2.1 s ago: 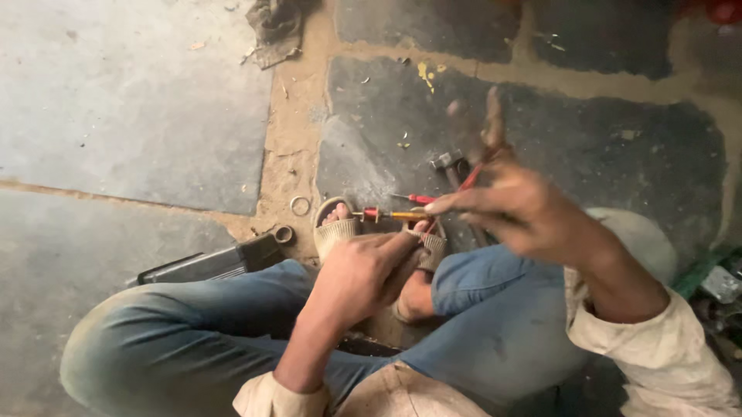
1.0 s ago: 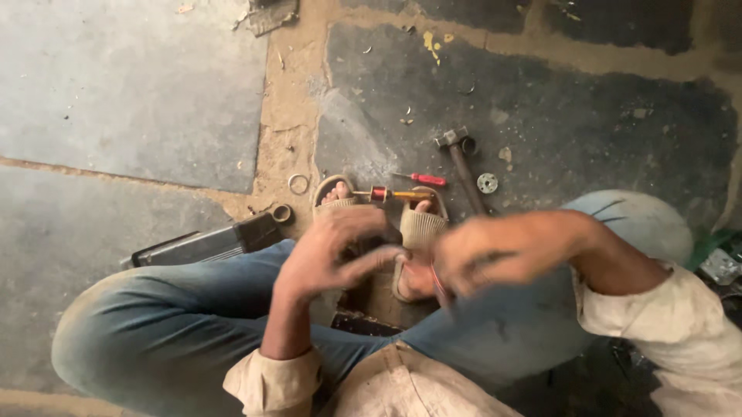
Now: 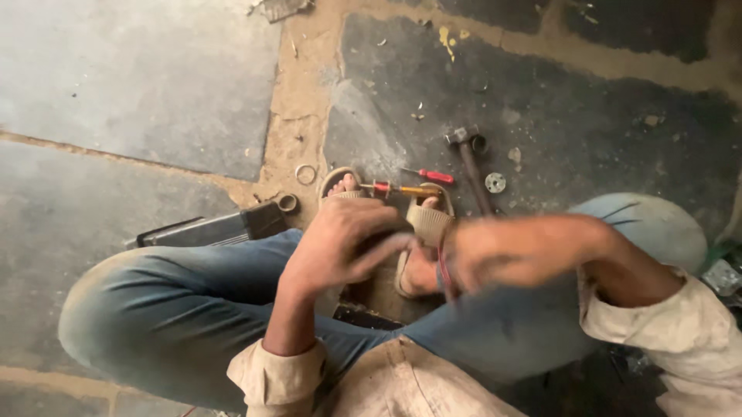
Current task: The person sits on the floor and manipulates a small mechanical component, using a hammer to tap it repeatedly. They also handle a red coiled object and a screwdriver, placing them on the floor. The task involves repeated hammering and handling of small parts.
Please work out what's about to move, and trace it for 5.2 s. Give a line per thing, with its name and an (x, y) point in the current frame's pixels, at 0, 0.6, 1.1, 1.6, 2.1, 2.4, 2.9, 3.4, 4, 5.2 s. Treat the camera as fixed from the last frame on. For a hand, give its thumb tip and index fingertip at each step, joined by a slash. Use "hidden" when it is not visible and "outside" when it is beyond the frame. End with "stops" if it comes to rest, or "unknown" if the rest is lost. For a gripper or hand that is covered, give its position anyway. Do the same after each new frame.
red copper wire coil: (445, 272) (453, 288) (467, 282) (468, 284) (483, 302) (478, 151) (465, 192) (455, 203) (453, 291) (545, 103)
left hand: (414, 242)/(399, 236) (413, 241)/(408, 230) (406, 228)/(406, 212) (411, 226)/(408, 213) (428, 241)/(427, 230) (419, 222)/(421, 201) (411, 219)/(408, 207) (415, 225)/(416, 211) (418, 226)/(407, 225) (418, 210)/(426, 205)
right hand: (467, 293)/(452, 297) (494, 298)/(482, 300) (491, 317)/(496, 317) (518, 297)/(507, 307) (522, 324)/(520, 330) (482, 198)/(473, 195) (471, 228)/(467, 224) (463, 239)/(457, 237) (481, 303)/(485, 305) (489, 175)/(479, 167)

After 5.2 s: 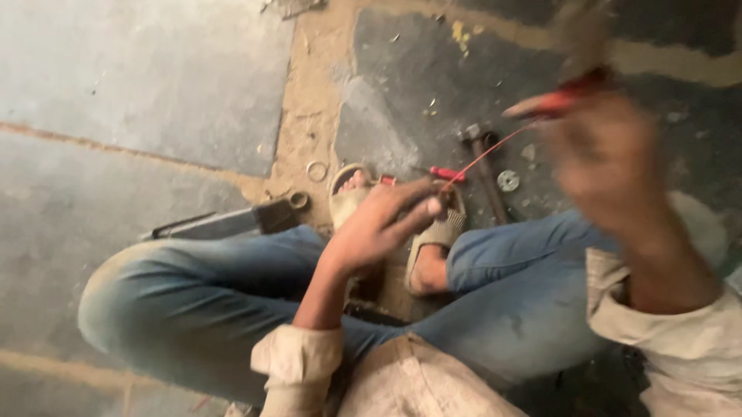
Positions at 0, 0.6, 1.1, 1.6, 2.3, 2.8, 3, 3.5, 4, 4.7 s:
red copper wire coil: (565, 98) (456, 243) (445, 280) (462, 263) (498, 259) (458, 199) (533, 204) (466, 180) (632, 120) (530, 129)
left hand: (433, 206)/(441, 201) (428, 218)/(431, 207) (432, 231)/(428, 227) (421, 217)/(421, 205) (416, 194)/(411, 203) (420, 222)/(414, 222) (431, 186)/(427, 196) (426, 224)/(425, 221) (435, 193)/(441, 195) (539, 322)/(488, 315)
right hand: (506, 172)/(495, 164) (482, 269)/(472, 269) (477, 290)/(471, 293) (481, 285)/(478, 286) (605, 216)/(523, 288) (489, 211)/(435, 216) (662, 138)/(523, 265) (499, 204)/(449, 202) outside/(632, 179) (585, 164)/(499, 157)

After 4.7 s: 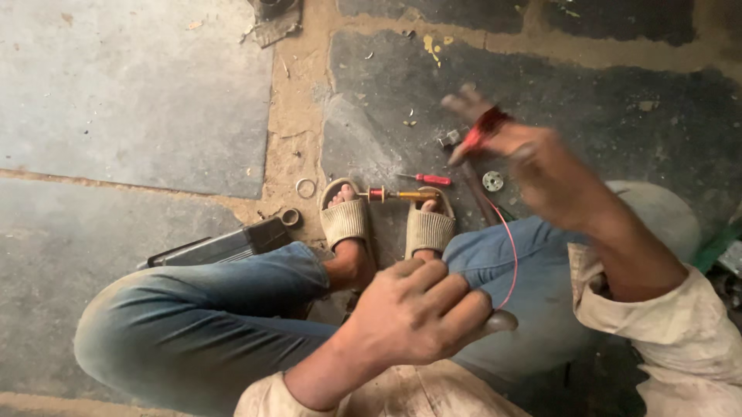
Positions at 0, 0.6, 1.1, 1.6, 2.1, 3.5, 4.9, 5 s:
red copper wire coil: (481, 131) (592, 104) (467, 256) (441, 198) (460, 177) (423, 232) (428, 194) (439, 183)
left hand: (508, 314)/(458, 312) (444, 233)/(445, 225) (379, 196)/(383, 189) (376, 251)/(371, 237) (433, 264)/(433, 259) (396, 231)/(381, 238) (419, 255)/(410, 243) (427, 264)/(419, 256)
right hand: (529, 159)/(463, 159) (696, 103)/(549, 122) (527, 284)/(483, 296) (436, 242)/(435, 238) (479, 243)/(441, 202) (432, 226)/(449, 243) (436, 198)/(423, 211) (454, 168)/(420, 186)

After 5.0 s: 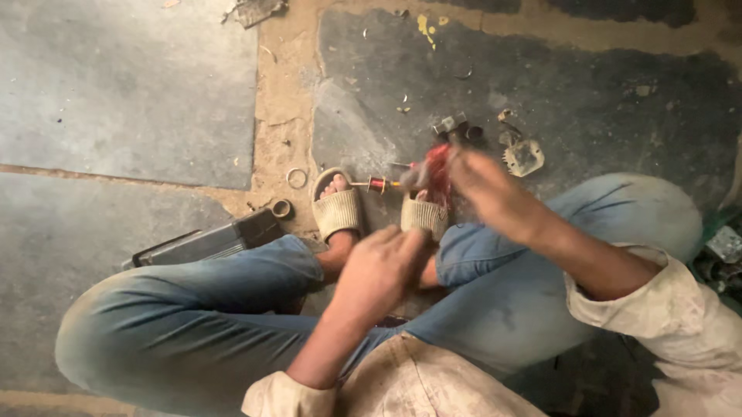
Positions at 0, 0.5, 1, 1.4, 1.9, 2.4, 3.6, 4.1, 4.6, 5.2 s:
red copper wire coil: (437, 171) (409, 211) (412, 220) (422, 216) (418, 235) hidden hidden (403, 191) (428, 166) (489, 129)
left hand: (425, 256)/(417, 247) (401, 237)/(402, 199) (398, 241)/(411, 199) (389, 236)/(396, 200) (391, 252)/(418, 215) (404, 275)/(419, 231) (410, 242)/(401, 233) (389, 199)/(377, 189) (416, 225)/(418, 219) (414, 216)/(416, 209)
right hand: (455, 157)/(417, 175) (408, 226)/(422, 218) (410, 242)/(417, 226) (411, 239)/(412, 172) (400, 260)/(394, 251) (409, 289)/(422, 287) (423, 248)/(430, 198) (413, 215)/(425, 189) (439, 198)/(432, 170) (452, 187)/(442, 146)

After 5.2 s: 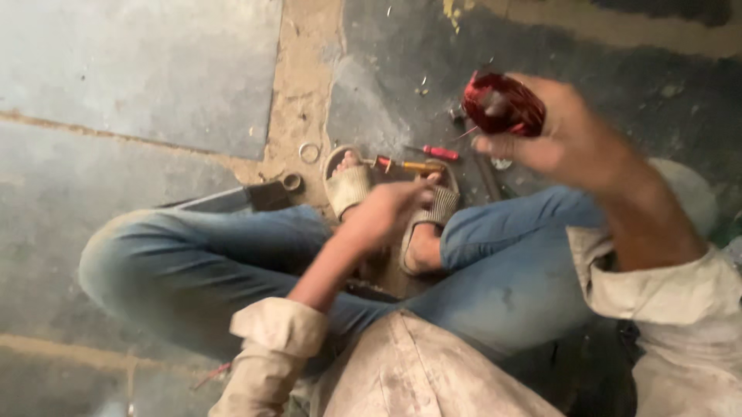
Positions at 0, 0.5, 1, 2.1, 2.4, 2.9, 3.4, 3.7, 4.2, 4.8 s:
red copper wire coil: (503, 105) (494, 97) (486, 89) (438, 270) (492, 109) (467, 163) (404, 256) (411, 207) (366, 219) (395, 214)
left hand: (422, 191)/(425, 186) (414, 230)/(426, 195) (437, 236)/(430, 230) (377, 184)/(369, 186) (408, 219)/(401, 216) (405, 223)/(400, 215) (399, 217)/(389, 213) (369, 197)/(369, 171) (363, 225)/(368, 214) (382, 226)/(379, 195)
right hand: (462, 154)/(456, 116) (432, 214)/(428, 197) (491, 119)/(523, 90) (472, 296)/(480, 277) (482, 154)/(512, 131) (489, 183)/(500, 169) (425, 269)/(420, 242) (420, 222)/(405, 186) (384, 255)/(392, 225) (402, 226)/(401, 183)

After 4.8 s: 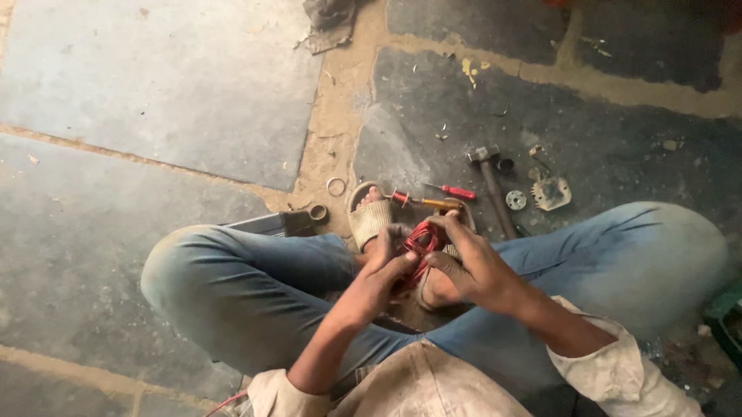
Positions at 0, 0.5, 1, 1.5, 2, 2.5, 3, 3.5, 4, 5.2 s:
red copper wire coil: (421, 246) (415, 292) (419, 281) (386, 220) (393, 259) (436, 299) (417, 275) (415, 282) (374, 213) (372, 235)
left hand: (408, 256)/(405, 229) (410, 285)/(415, 264) (412, 291)/(406, 272) (373, 222)/(367, 206) (389, 268)/(374, 264) (414, 302)/(396, 298) (381, 256)/(388, 264) (402, 295)/(391, 261) (341, 201)/(347, 218) (378, 221)/(365, 240)
right hand: (429, 256)/(428, 217) (422, 289)/(418, 248) (426, 250)/(424, 244) (394, 261)/(393, 255) (406, 279)/(405, 271) (431, 289)/(423, 275) (428, 244)/(420, 268) (423, 244)/(414, 265) (385, 265)/(380, 267) (403, 288)/(407, 292)

